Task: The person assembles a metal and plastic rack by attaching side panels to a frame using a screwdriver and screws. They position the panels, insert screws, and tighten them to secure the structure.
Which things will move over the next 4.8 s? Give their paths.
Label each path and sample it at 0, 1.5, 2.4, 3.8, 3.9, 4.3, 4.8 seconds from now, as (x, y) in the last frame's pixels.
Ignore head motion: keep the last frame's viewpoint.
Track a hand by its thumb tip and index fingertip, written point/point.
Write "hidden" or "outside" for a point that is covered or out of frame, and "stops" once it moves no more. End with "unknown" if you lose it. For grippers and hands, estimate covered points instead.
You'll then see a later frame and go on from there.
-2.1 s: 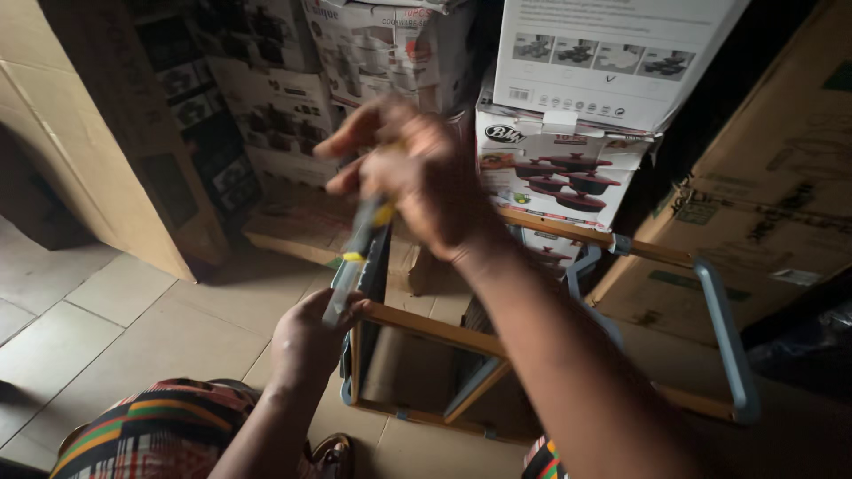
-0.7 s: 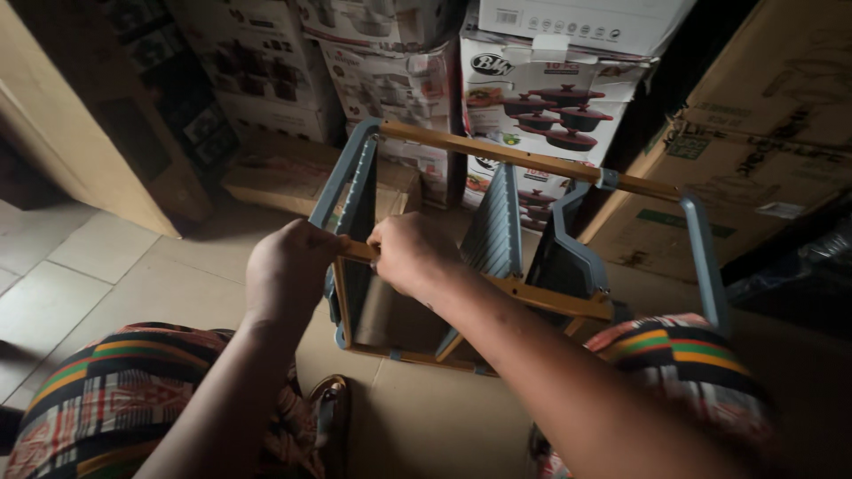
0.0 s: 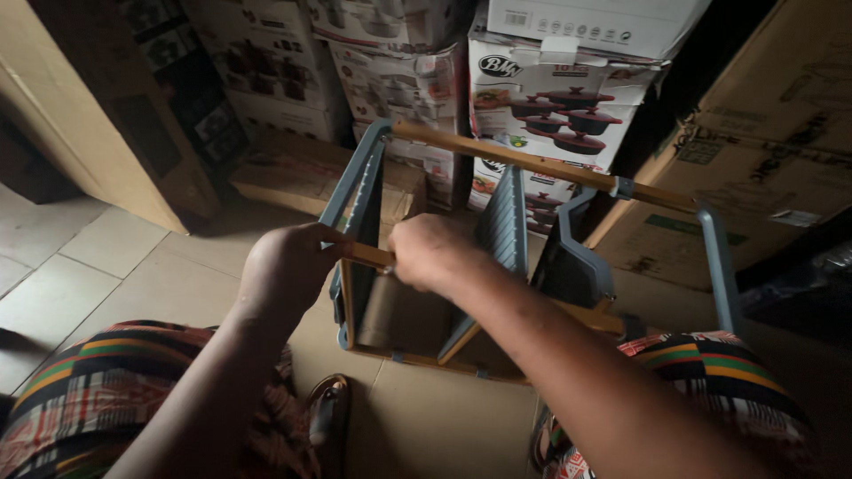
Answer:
gold and blue rectangular side frame: (526, 232) (528, 233) (523, 233) (520, 229) (523, 229) (526, 229) (513, 219)
left hand: (348, 245)/(346, 240) (342, 247)/(341, 239) (347, 246)/(324, 250) (345, 222)/(331, 224) (343, 228)/(329, 235) (261, 214)/(261, 223) (272, 216)/(285, 226)
right hand: (409, 269)/(402, 268) (443, 293)/(458, 282) (437, 293)/(452, 280) (434, 289)/(437, 275) (434, 289)/(442, 274) (434, 288)/(438, 272) (428, 284)/(432, 265)

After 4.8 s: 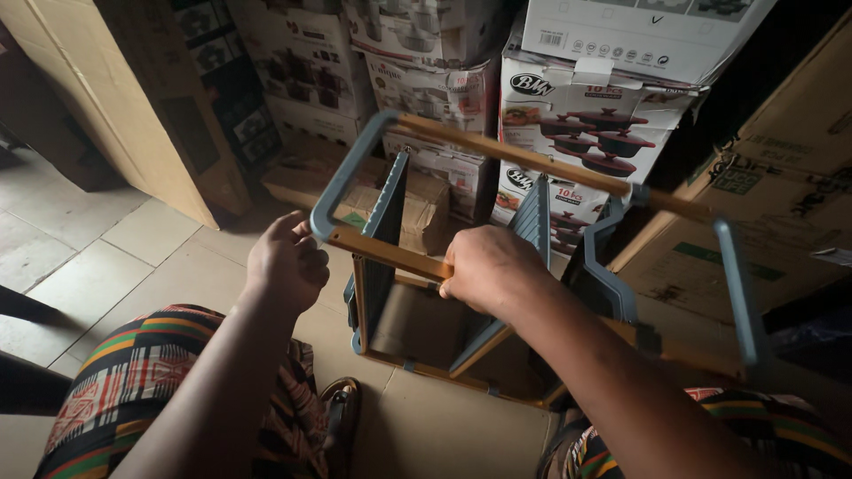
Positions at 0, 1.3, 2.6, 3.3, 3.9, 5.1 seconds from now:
black and yellow screwdriver: hidden (309, 402) (251, 328) (327, 299) (323, 320) (336, 341)
gold and blue rectangular side frame: (535, 237) (243, 101) (6, 186) (226, 219) (290, 246) (296, 274)
handful of small silver screws: hidden hidden hidden hidden (170, 229) (193, 251)
left hand: (297, 216)/(309, 227) (90, 244)/(113, 249) (109, 263)/(116, 273) (120, 206)/(113, 219) (174, 209)/(165, 218) (198, 226)/(204, 229)
right hand: (444, 295)/(449, 277) (218, 257)/(257, 243) (187, 216)/(198, 233) (308, 223)/(310, 233) (320, 253)/(323, 260) (352, 296)/(357, 296)

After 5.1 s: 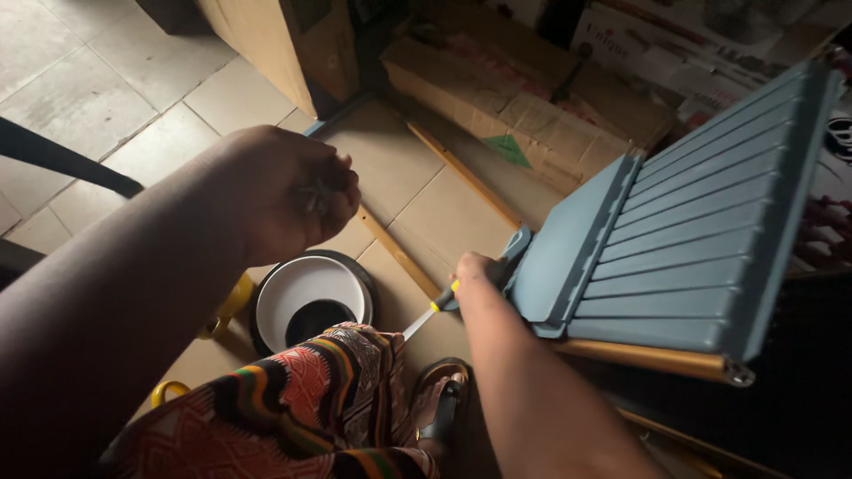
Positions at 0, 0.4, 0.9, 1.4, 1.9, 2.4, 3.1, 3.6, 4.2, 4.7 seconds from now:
black and yellow screwdriver: (438, 303) (444, 269) (442, 255) (441, 209) (383, 207) (390, 217) (386, 216) (383, 219) (387, 223) (407, 218)
handful of small silver screws: (317, 197) (330, 193) (318, 187) (308, 297) (326, 355) (340, 331) (342, 292) (337, 299) stops
left hand: (328, 151)/(340, 162) (345, 133)/(347, 156) (334, 141)/(343, 149) (299, 257)/(317, 248) (310, 331)/(324, 321) (327, 321)/(337, 306) (322, 282)/(337, 270) (301, 294)/(336, 288) (285, 307)/(313, 296) (259, 232)/(302, 223)
right hand: (469, 254)/(474, 254) (480, 221)/(482, 223) (486, 140)/(487, 149) (441, 101)/(448, 80) (368, 113)/(370, 125) (376, 129)/(377, 120) (381, 130)/(377, 111) (408, 133)/(403, 116) (407, 134)/(399, 116) (405, 77)/(390, 54)

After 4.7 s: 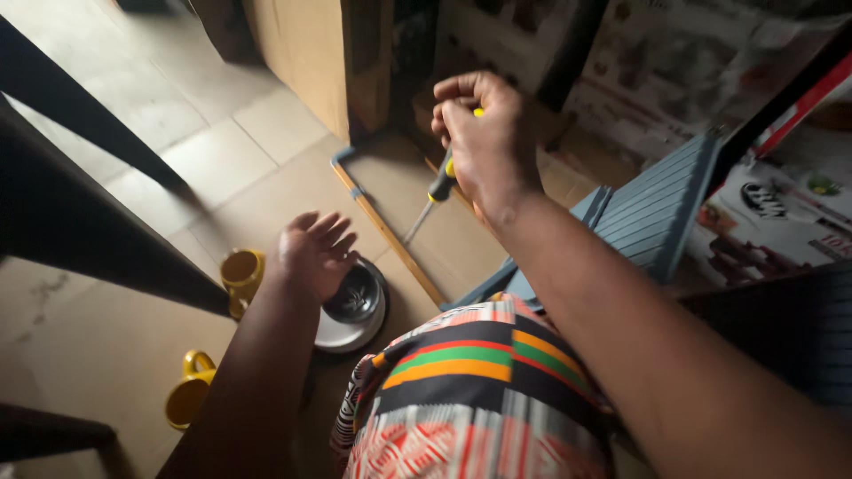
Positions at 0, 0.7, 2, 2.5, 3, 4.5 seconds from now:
black and yellow screwdriver: (437, 194) outside (609, 351) (673, 360) (724, 389) outside
blue and gold dish rack with shelves: (706, 286) (706, 286) (796, 376) outside outside outside
left hand: (313, 216)/(344, 214) (807, 385)/(787, 370) (584, 265)/(603, 260) (526, 258)/(526, 257) (499, 328)/(496, 301) (503, 295)/(497, 304)
right hand: (445, 108)/(438, 95) outside (603, 245)/(603, 259) (696, 248)/(692, 266) (764, 260)/(753, 284) outside

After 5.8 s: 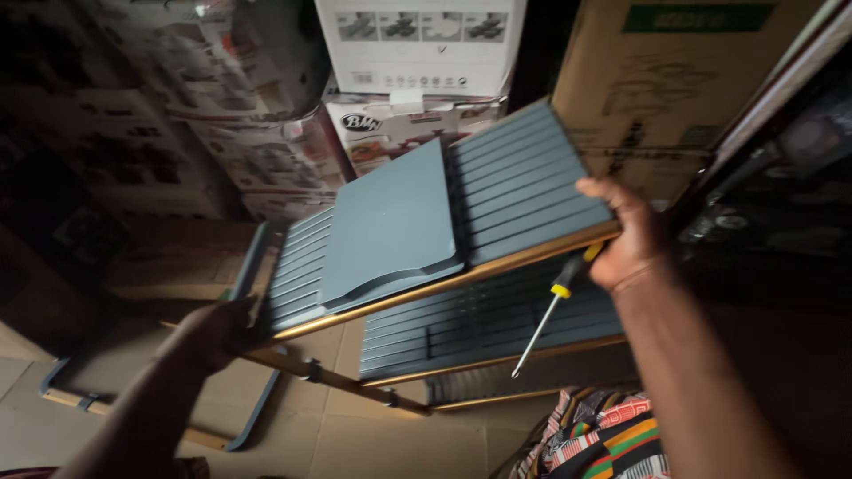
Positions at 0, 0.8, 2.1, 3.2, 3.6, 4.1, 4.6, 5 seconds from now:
black and yellow screwdriver: (563, 286) (604, 357) (496, 408) (488, 355) hidden hidden hidden hidden
blue and gold dish rack with shelves: (453, 286) (379, 307) (325, 286) (346, 292) (352, 304) (349, 302) (338, 302) (319, 321)
left hand: (247, 293)/(252, 305) (217, 252)/(219, 271) (463, 325)/(448, 326) (425, 385)/(392, 386) (446, 422)/(438, 378) (380, 377)/(381, 381) (362, 369)/(371, 380) (298, 383)/(309, 392)
right hand: (588, 185)/(575, 175) (546, 273)/(570, 294) (464, 332)/(455, 340) (427, 337)/(431, 340) (454, 394)/(443, 372) (425, 384)/(430, 370) (381, 401)/(390, 396) (314, 419)/(323, 410)

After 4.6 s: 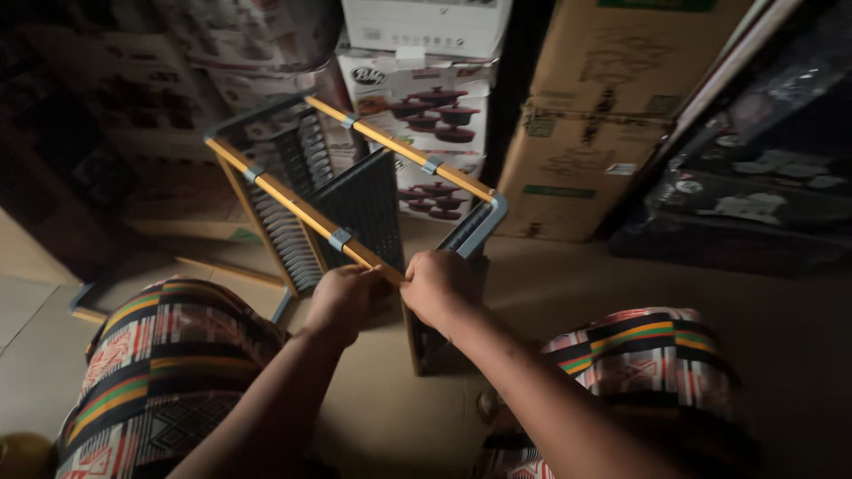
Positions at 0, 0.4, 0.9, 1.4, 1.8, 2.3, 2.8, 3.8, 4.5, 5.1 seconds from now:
blue and gold dish rack with shelves: (366, 213) (352, 225) (349, 223) (348, 217) (347, 212) stops
left hand: (384, 270)/(390, 282) (333, 277)/(341, 286) (351, 283)/(361, 295) (345, 273)/(353, 278) (336, 270)/(343, 275) (330, 269)/(343, 272) stops
right hand: (403, 286)/(410, 284) (352, 296)/(358, 291) (367, 301)/(371, 293) (359, 296)/(363, 288) (351, 285)/(355, 281) (353, 291)/(360, 283) (351, 292)/(358, 283) (353, 293)/(357, 285) (353, 294)/(359, 285) (354, 289)/(351, 281)

